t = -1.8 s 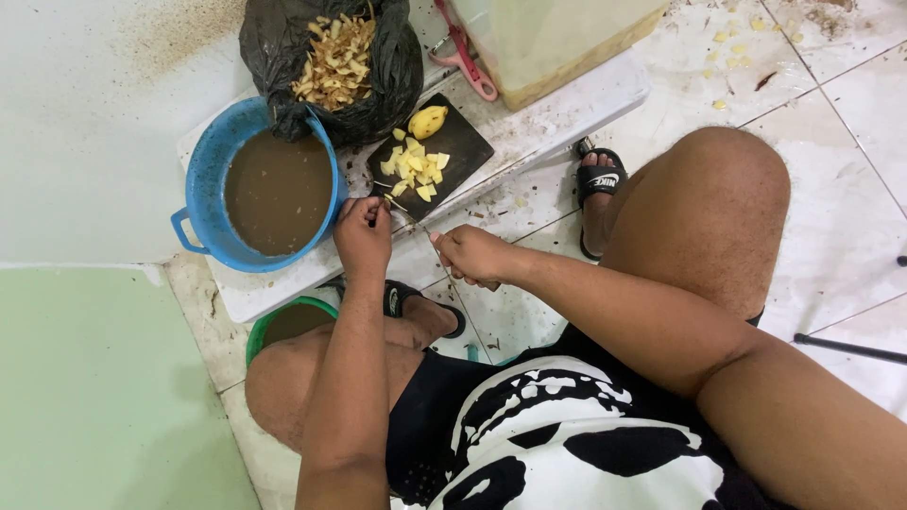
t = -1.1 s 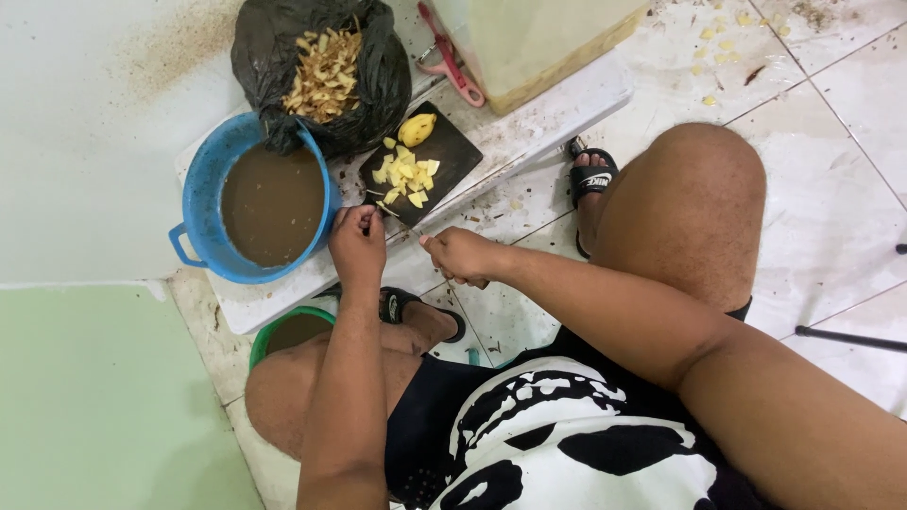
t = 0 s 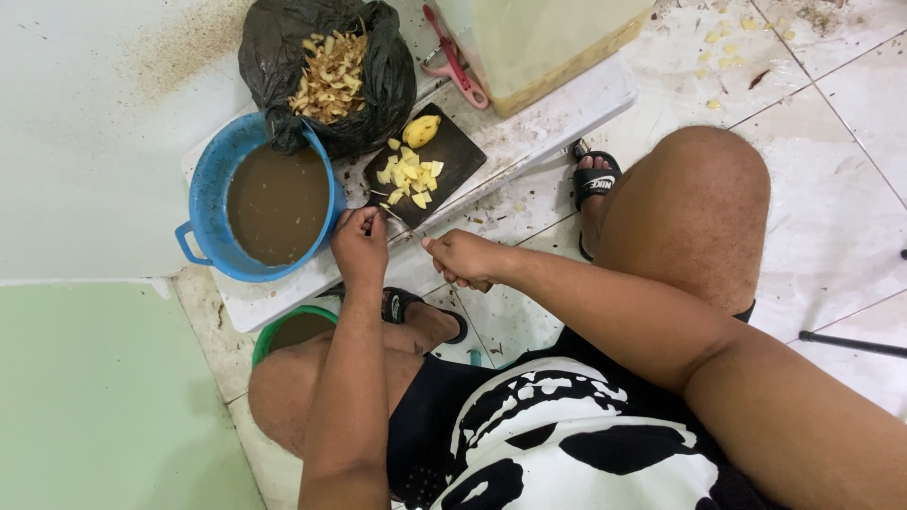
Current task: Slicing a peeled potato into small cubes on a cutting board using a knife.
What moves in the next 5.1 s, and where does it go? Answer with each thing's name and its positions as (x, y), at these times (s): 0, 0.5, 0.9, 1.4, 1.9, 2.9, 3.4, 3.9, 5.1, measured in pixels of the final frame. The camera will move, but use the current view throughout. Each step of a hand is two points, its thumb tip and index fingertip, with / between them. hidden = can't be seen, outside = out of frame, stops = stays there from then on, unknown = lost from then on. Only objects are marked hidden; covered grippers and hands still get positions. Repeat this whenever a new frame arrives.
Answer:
kitchen knife: (412, 231) (423, 236) (450, 200) (461, 197) (454, 145) (445, 159) (437, 220) (413, 216) (432, 219)
peeled potato half: (421, 132) (421, 132) (421, 132) (421, 132) (410, 124) (395, 172) (379, 200) (374, 199) (387, 210)
left hand: (378, 220)/(379, 213) (376, 214)/(380, 212) (412, 210)/(402, 180) (435, 214)/(410, 175) (421, 142)/(414, 118) (393, 181)/(386, 177) (377, 208)/(375, 194) (369, 205)/(369, 195) (392, 222)/(380, 210)
right hand: (431, 240)/(443, 273) (434, 236)/(445, 266) (461, 219)/(475, 227) (485, 222)/(498, 219) (471, 178)/(482, 178) (457, 190)/(464, 196) (445, 207)/(440, 224) (430, 217)/(429, 243) (444, 221)/(447, 243)

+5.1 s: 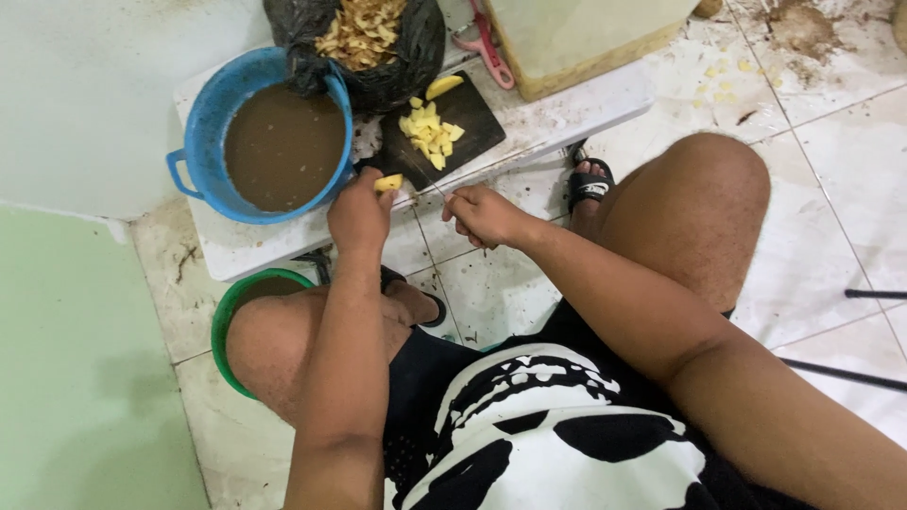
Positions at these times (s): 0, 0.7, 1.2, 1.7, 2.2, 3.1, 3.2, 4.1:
peeled potato half: (388, 183) (402, 164) (399, 171) stops
left hand: (392, 196)/(380, 182) (407, 176)/(394, 152) (397, 185)/(396, 159) (395, 178)/(397, 156) (395, 174)/(394, 153) (393, 179)/(392, 157) stops
right hand: (453, 199)/(450, 222) (458, 213)/(452, 233) (457, 219)/(455, 245) (455, 221)/(451, 249) (451, 220)/(447, 248) (449, 226)/(446, 253) (449, 222)/(446, 251) (453, 215)/(447, 245)

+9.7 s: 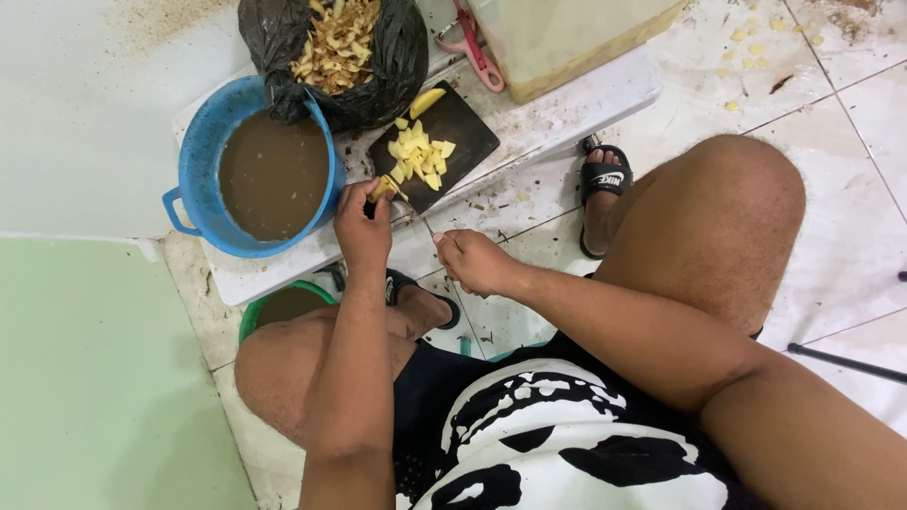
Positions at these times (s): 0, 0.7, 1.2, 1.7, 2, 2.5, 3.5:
right hand: (448, 240)/(443, 268) (435, 233)/(437, 263) (449, 230)/(446, 261) (447, 240)/(444, 268) (441, 235)/(441, 265) (434, 225)/(436, 258) (440, 234)/(443, 265)

